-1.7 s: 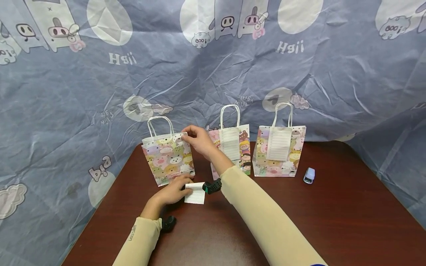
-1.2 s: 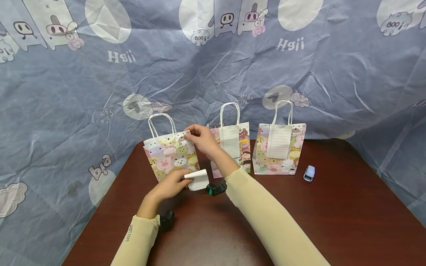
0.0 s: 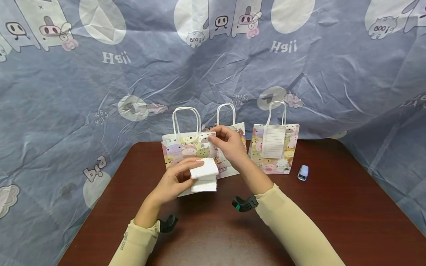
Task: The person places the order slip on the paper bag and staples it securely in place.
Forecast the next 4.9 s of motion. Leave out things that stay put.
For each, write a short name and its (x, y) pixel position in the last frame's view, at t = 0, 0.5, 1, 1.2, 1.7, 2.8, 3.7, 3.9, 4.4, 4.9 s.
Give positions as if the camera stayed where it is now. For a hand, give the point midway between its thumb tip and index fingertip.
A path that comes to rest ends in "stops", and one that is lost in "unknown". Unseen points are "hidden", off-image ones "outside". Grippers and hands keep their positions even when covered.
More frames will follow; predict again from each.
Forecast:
cartoon animal print paper bag: (190, 161) (200, 165) (222, 172) (229, 174) (240, 175) (245, 175) stops
white lined order slip: (204, 174) (208, 186) (216, 191) (224, 184) (238, 171) (245, 169) stops
left hand: (205, 174) (209, 175) (218, 172) (225, 167) (242, 156) (248, 152) (243, 154) stops
right hand: (213, 136) (226, 138) (245, 146) (252, 147) (262, 148) (264, 151) (261, 152) stops

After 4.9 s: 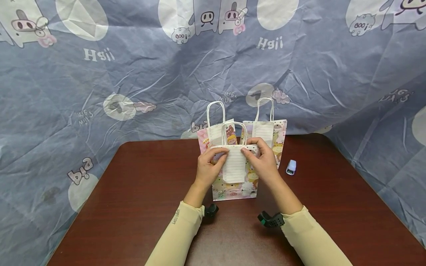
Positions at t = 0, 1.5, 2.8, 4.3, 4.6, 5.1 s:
small light blue stapler: (292, 167) (292, 167) (292, 167) (291, 165) (296, 158) (302, 149)
right hand: (249, 147) (300, 141) (299, 157) (296, 159) (300, 154) (310, 142)

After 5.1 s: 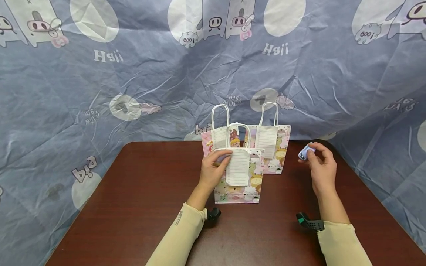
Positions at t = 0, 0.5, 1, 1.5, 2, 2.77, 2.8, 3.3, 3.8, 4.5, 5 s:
small light blue stapler: (306, 153) (310, 144) (304, 144) (283, 146) (259, 147) (241, 147) stops
right hand: (314, 147) (317, 141) (308, 142) (284, 146) (261, 148) (244, 148) stops

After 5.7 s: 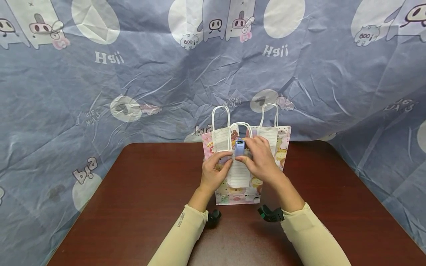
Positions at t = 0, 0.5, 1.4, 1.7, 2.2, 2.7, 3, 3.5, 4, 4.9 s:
cartoon animal print paper bag: (238, 177) (238, 177) (238, 176) (239, 177) (239, 176) (237, 172) (230, 166) (214, 157) (186, 150) (168, 151)
white lined order slip: (238, 169) (239, 169) (239, 168) (239, 169) (240, 169) (237, 164) (230, 159) (211, 149) (182, 142) (163, 143)
small light blue stapler: (240, 148) (239, 149) (239, 150) (239, 150) (247, 149) (268, 143) (284, 137) (309, 131) (312, 135) (309, 150)
left hand: (236, 157) (236, 157) (236, 157) (236, 156) (237, 156) (233, 153) (225, 147) (201, 138) (167, 132) (148, 134)
right hand: (242, 152) (241, 151) (240, 151) (240, 151) (247, 149) (266, 142) (283, 136) (314, 128) (318, 132) (316, 147)

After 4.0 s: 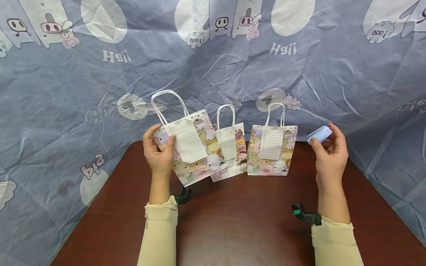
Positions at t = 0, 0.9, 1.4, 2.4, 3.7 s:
cartoon animal print paper bag: (190, 149) (173, 149) (173, 153) (174, 159) (172, 160)
white lined order slip: (186, 140) (167, 141) (170, 146) (171, 152) (170, 153)
small light blue stapler: (319, 135) (317, 151) (309, 163) (303, 174) (302, 174)
left hand: (171, 130) (153, 133) (159, 137) (159, 141) (144, 132)
right hand: (326, 133) (324, 148) (316, 158) (310, 166) (315, 161)

